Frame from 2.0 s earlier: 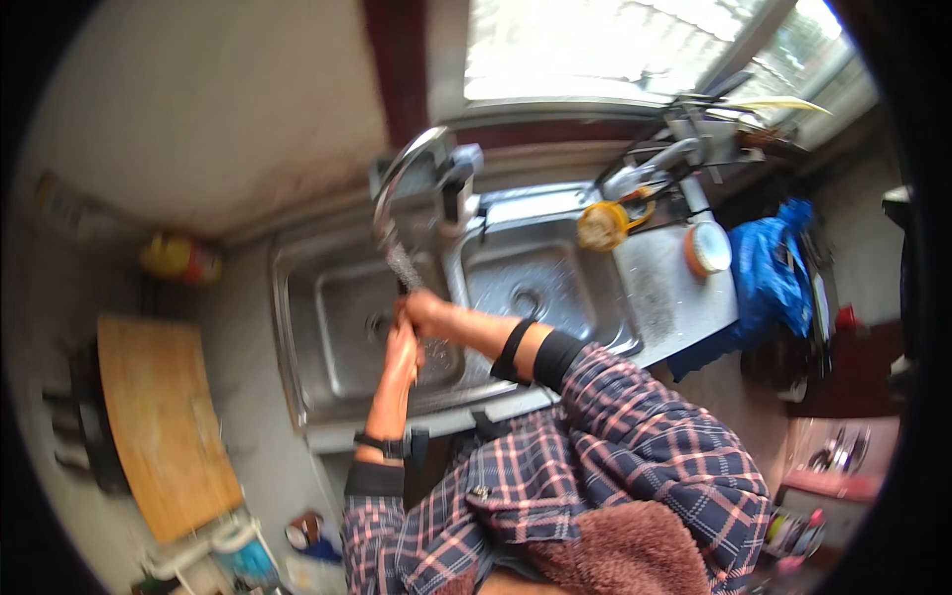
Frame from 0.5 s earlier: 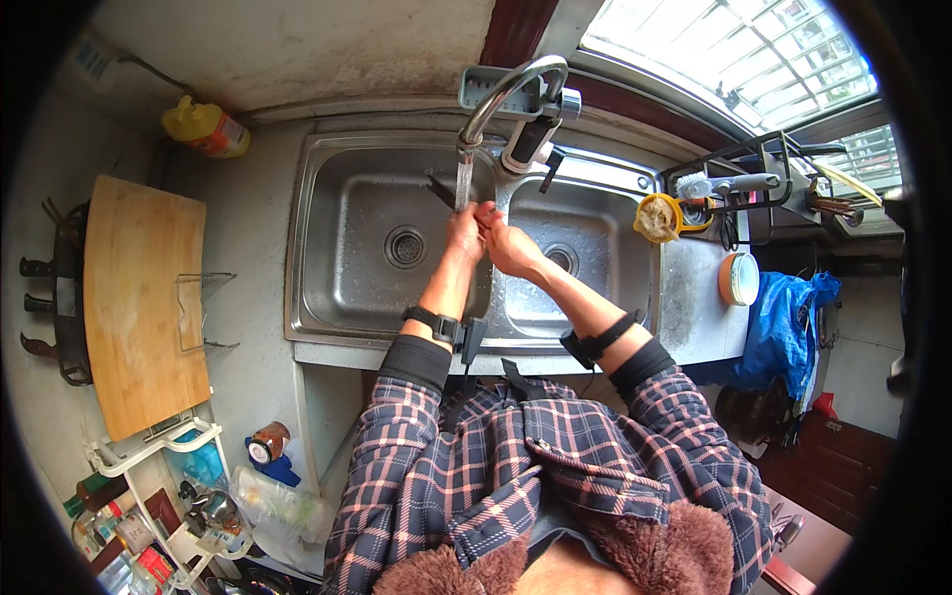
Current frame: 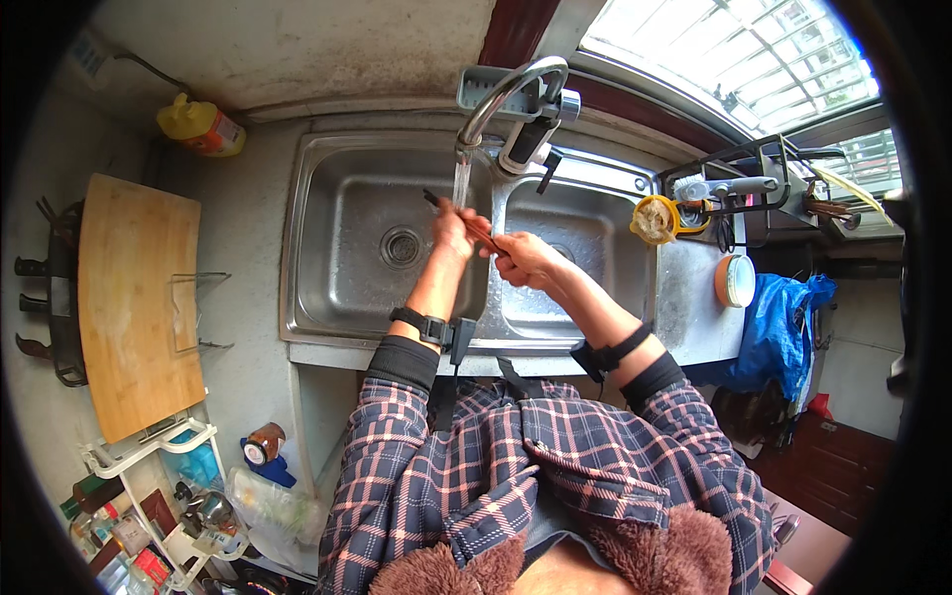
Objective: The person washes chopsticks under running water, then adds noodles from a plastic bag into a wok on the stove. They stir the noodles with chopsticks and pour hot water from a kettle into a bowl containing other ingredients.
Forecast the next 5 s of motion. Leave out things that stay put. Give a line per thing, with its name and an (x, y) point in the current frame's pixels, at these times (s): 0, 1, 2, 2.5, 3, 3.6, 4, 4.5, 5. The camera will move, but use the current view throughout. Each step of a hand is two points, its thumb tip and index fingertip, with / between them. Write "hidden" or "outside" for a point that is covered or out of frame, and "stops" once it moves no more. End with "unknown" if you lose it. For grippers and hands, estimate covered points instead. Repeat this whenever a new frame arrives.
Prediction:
bunch of dark brown chopsticks: (469, 225) (408, 239) (432, 282) (451, 199) (444, 191) (438, 270) (438, 276) (462, 220) (390, 325)
left hand: (442, 196)/(461, 205) (420, 233)/(427, 238) (433, 282)/(440, 294) (451, 185)/(458, 186) (454, 178)/(453, 180) (443, 269)/(457, 277) (435, 275)/(451, 283) (353, 285)/(354, 286) (397, 351)/(398, 347)
right hand: (495, 237)/(487, 256) (456, 221)/(447, 230) (469, 180)/(450, 183) (520, 190)/(514, 192) (540, 179)/(538, 175) (485, 226)/(481, 234) (442, 243)/(436, 255) (454, 226)/(448, 221) (464, 246)/(460, 245)

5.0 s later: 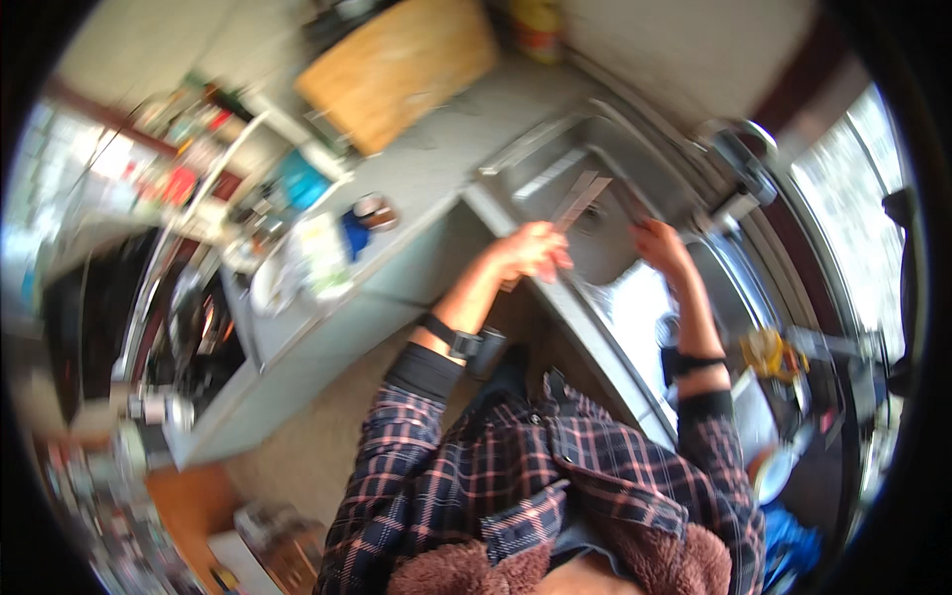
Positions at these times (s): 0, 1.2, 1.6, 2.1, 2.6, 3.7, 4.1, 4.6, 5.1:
bunch of dark brown chopsticks: (558, 226) (262, 442) (241, 449) (208, 424) (207, 385) (274, 314) (259, 317) stops
small round jar lid: (366, 208) (366, 208) (366, 208) (366, 208) (366, 208) (366, 208) (366, 208) (379, 191) (359, 188)
left hand: (552, 235)/(551, 239) (280, 452)/(280, 444) (261, 458)/(268, 456) (235, 439)/(238, 428) (245, 417)/(246, 407) (261, 385)/(268, 381) (256, 383)/(261, 377) (262, 376)/(263, 366) (304, 315)/(304, 299)
right hand: (642, 232)/(638, 232) (261, 430)/(268, 434) (237, 448)/(246, 448) (211, 424)/(217, 426) (218, 384)/(216, 380) (279, 306)/(280, 301) (274, 319)/(281, 317) (372, 204)/(382, 178) (352, 200)/(364, 178)

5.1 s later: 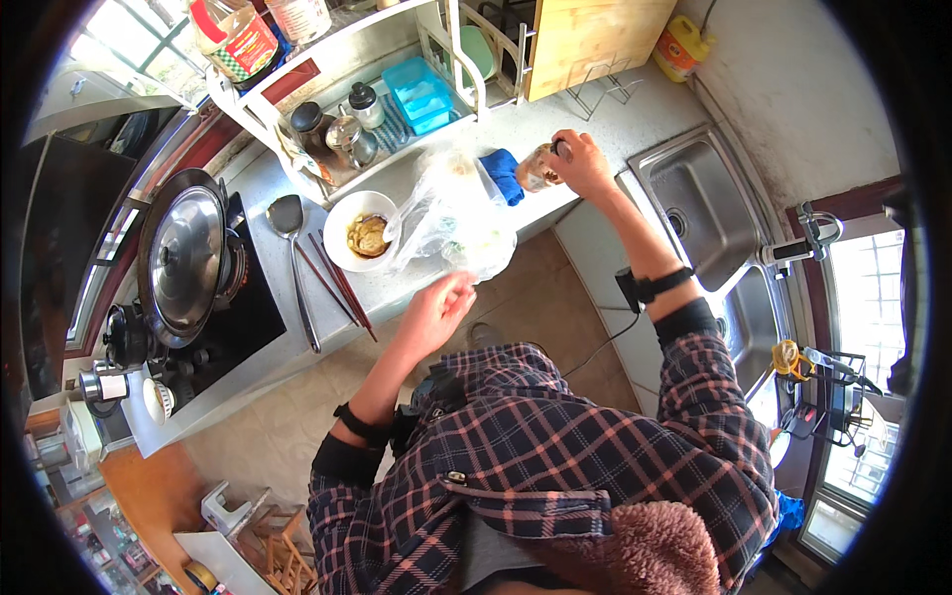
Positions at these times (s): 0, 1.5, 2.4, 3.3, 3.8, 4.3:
glass jar of chili sauce: (541, 167) (407, 303) (286, 374) (267, 386) (270, 380) (291, 341)
small round jar lid: (561, 149) (546, 176) (528, 174) stops
left hand: (469, 294)/(465, 271) (355, 283)/(405, 264) (252, 368)/(276, 333) (237, 376)/(260, 351) (244, 375)/(269, 365) (272, 334)/(302, 324)
right hand: (546, 159)/(555, 137) (547, 148)/(540, 170) (379, 289)/(379, 286) (362, 267)/(367, 261) (346, 276)/(352, 264) (295, 367)/(277, 322)

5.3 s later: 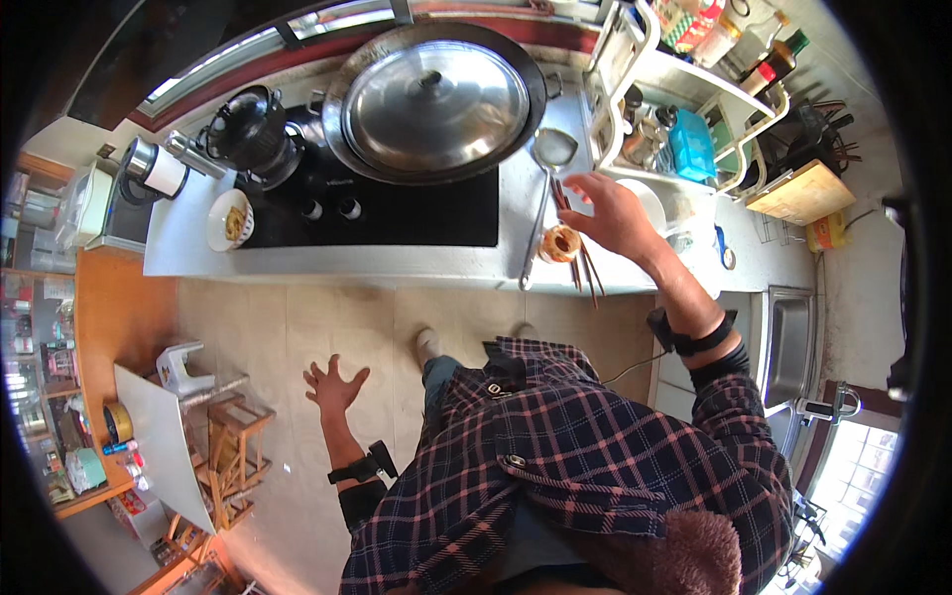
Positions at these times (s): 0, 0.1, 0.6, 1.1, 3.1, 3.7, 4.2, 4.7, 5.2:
steel wok lid: (433, 104) (433, 104) (438, 100) (469, 81) (809, 226) stops
plastic bag with noodle packet: (692, 231) (692, 231) (692, 231) hidden (695, 258) (706, 256) (662, 260) (649, 256) (669, 317)
left hand: (360, 366)/(335, 354) (343, 351)/(312, 338) (282, 371)/(281, 367) (285, 348)/(287, 343) (666, 289)/(664, 265) (724, 319)/(723, 310) (660, 254)/(656, 248) (677, 250)/(672, 241) (694, 329)/(685, 305)
right hand: (564, 216)/(567, 187) (524, 180)/(525, 151) (433, 91)/(448, 63) (477, 51)/(490, 41) (807, 238)/(804, 236) (786, 250)/(781, 243) (702, 255)/(716, 238) (683, 256)/(685, 249) (728, 293)/(733, 276)

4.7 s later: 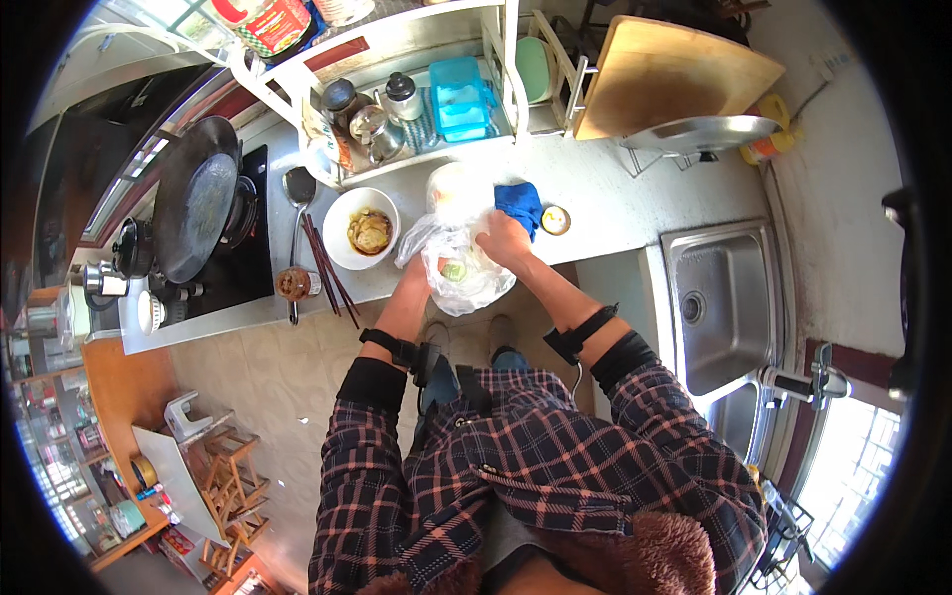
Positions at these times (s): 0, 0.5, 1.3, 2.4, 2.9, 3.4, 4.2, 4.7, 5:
plastic bag with noodle packet: (461, 242) (425, 331) (279, 484) (184, 450) (169, 411) (178, 402) (166, 408) (163, 401) (163, 380)
bundle of dry noodles: hidden hidden hidden hidden hidden hidden (101, 409) (97, 387) (99, 359)
left hand: (452, 237)/(458, 225) (416, 347)/(417, 317) (274, 498)/(270, 472) (185, 458)/(185, 437) (164, 428)/(168, 406) (165, 420)/(170, 396) (161, 423)/(166, 398) (158, 414)/(161, 388) (157, 394)/(159, 369)
right hand: (481, 236)/(494, 224) (462, 294)/(474, 267) (248, 468)/(214, 460) (178, 414)/(157, 406) (192, 418)/(187, 419) (199, 412)/(203, 404) (133, 387)/(141, 379) (115, 358)/(132, 352) (124, 327)/(135, 323)

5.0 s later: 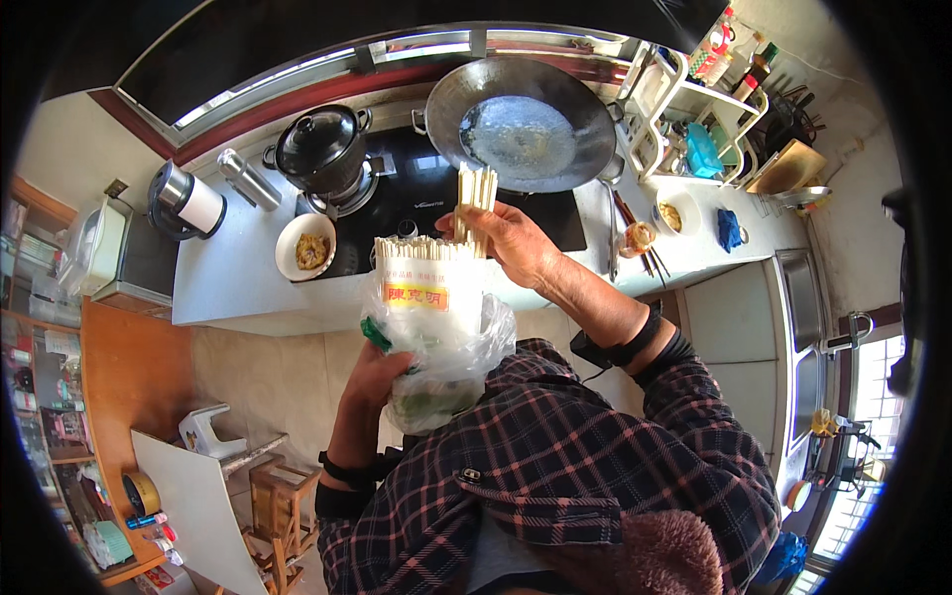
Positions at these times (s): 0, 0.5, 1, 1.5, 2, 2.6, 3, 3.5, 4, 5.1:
plastic bag with noodle packet: (434, 333) (465, 296) (452, 280) (443, 275) (450, 270) (459, 270) (464, 270) (458, 277) (452, 274) (462, 271)
bundle of dry noodles: (474, 211) (549, 127) (516, 119) (529, 129) (548, 94) (548, 94) (548, 94) (548, 94) hidden hidden
bundle of dry noodles: hidden hidden hidden hidden (499, 148) (524, 129) (529, 132) (551, 113) (535, 129) (542, 113)
left hand: (411, 358)/(415, 316) (445, 318)/(446, 283) (436, 300)/(440, 267) (420, 297)/(427, 267) (425, 291)/(431, 256) (434, 290)/(437, 256) (441, 287)/(442, 254) (437, 294)/(441, 262) (429, 296)/(438, 260) (437, 292)/(439, 255)
right hand: (464, 204)/(448, 215) (566, 63)/(554, 80) (583, 104)/(577, 106) (581, 113)/(563, 117) (500, 182)/(492, 190) (511, 140)/(504, 142) (520, 123)/(511, 127) (577, 79)/(579, 83) (545, 116)/(535, 122) (528, 132)/(521, 141)

